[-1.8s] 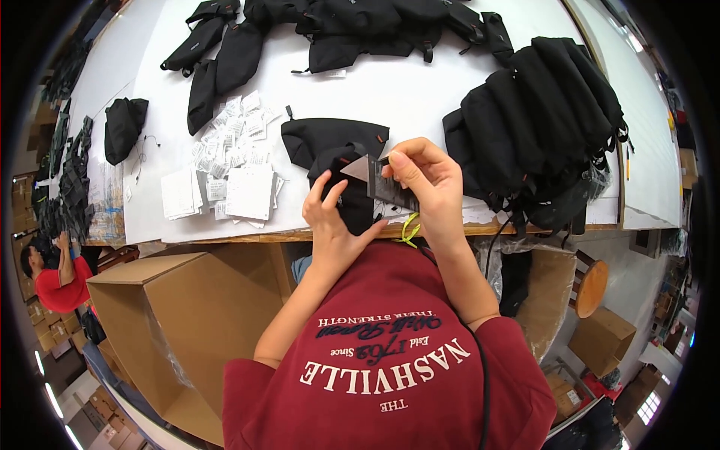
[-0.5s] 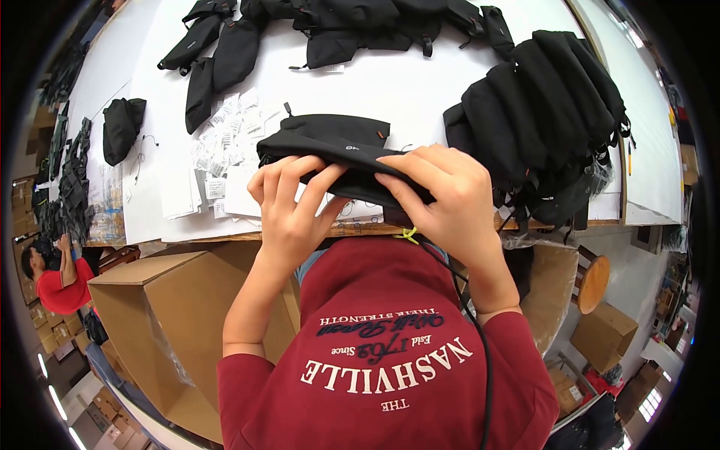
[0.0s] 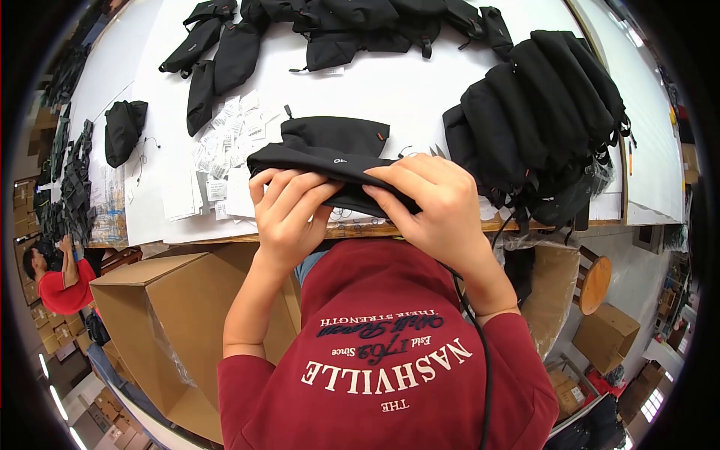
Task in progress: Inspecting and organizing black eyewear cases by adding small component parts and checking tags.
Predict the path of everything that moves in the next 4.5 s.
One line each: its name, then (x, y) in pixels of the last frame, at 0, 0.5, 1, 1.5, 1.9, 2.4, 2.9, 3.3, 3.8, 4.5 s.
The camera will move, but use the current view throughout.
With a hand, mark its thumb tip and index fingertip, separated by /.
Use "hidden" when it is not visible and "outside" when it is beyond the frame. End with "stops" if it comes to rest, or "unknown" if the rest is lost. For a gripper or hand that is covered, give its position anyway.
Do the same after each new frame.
black zippered eyewear pouch: (335, 177) (334, 179) (333, 180) (340, 178) (345, 200) (326, 222) (325, 198) (341, 213) (349, 264) (355, 262)
bunch of black and white paper tags: hidden hidden hidden hidden hidden (372, 245) (394, 181) (416, 170) (442, 151) (424, 166)
left hand: (322, 198)/(333, 183) (320, 198)/(328, 181) (318, 201)/(329, 188) (326, 198)/(336, 182) (334, 246)/(340, 226) (322, 269)/(318, 243) (338, 233)/(324, 227) (343, 247)/(336, 236) (341, 287)/(331, 278) (356, 288)/(341, 277)
right hand: (378, 187)/(380, 174) (369, 184)/(373, 172) (365, 190)/(368, 180) (375, 182)/(381, 175) (382, 174)/(384, 167) (383, 261)/(373, 183) (374, 225)/(368, 208) (406, 186)/(401, 177) (467, 154)/(448, 152) (432, 137)/(414, 143)

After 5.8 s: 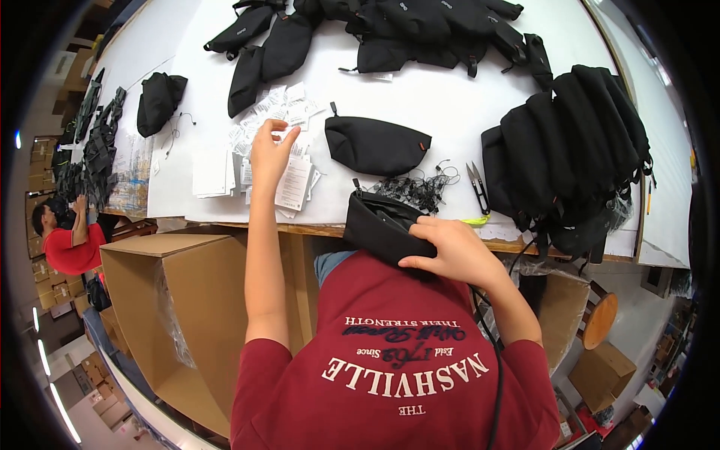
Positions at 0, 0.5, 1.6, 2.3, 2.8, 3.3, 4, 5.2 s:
black zippered eyewear pouch: (388, 229) (396, 224) (374, 188) (353, 194) (394, 241) (390, 251) (351, 212) (357, 213)
left hand: (302, 130)/(292, 130) (284, 109)/(280, 109) (371, 207)/(377, 183) (337, 211)/(344, 181) (390, 237)/(395, 203) (377, 211)/(396, 197) (329, 166)/(345, 160) (338, 167)/(354, 163)
right hand: (404, 263)/(419, 242) (404, 253)/(421, 235) (397, 243)/(404, 217) (459, 207)/(438, 215) (436, 196)/(441, 184) (430, 225)/(427, 215) (384, 281)/(384, 275) (392, 267)/(379, 250)

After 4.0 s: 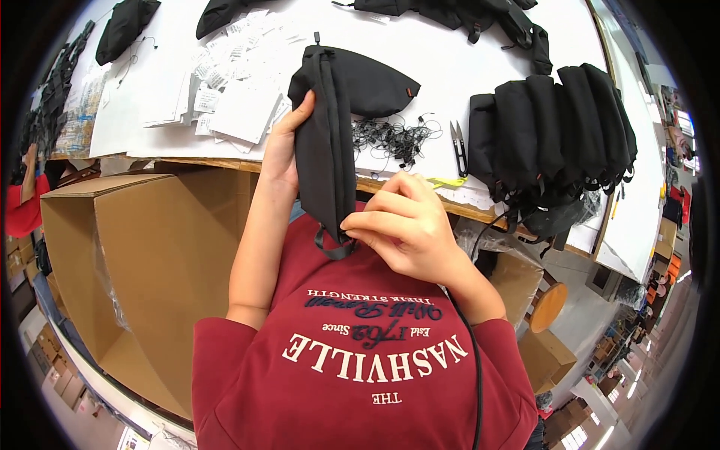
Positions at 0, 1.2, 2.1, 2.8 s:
black zippered eyewear pouch: (324, 146) (331, 150) (361, 143) (382, 183)
left hand: (304, 94)/(324, 90) (313, 97)/(333, 96) (317, 107)/(340, 100) (340, 176)/(337, 142)
right hand: (356, 232)/(358, 225) (368, 216)/(355, 194) (378, 233)/(367, 184) (423, 202)/(441, 151)

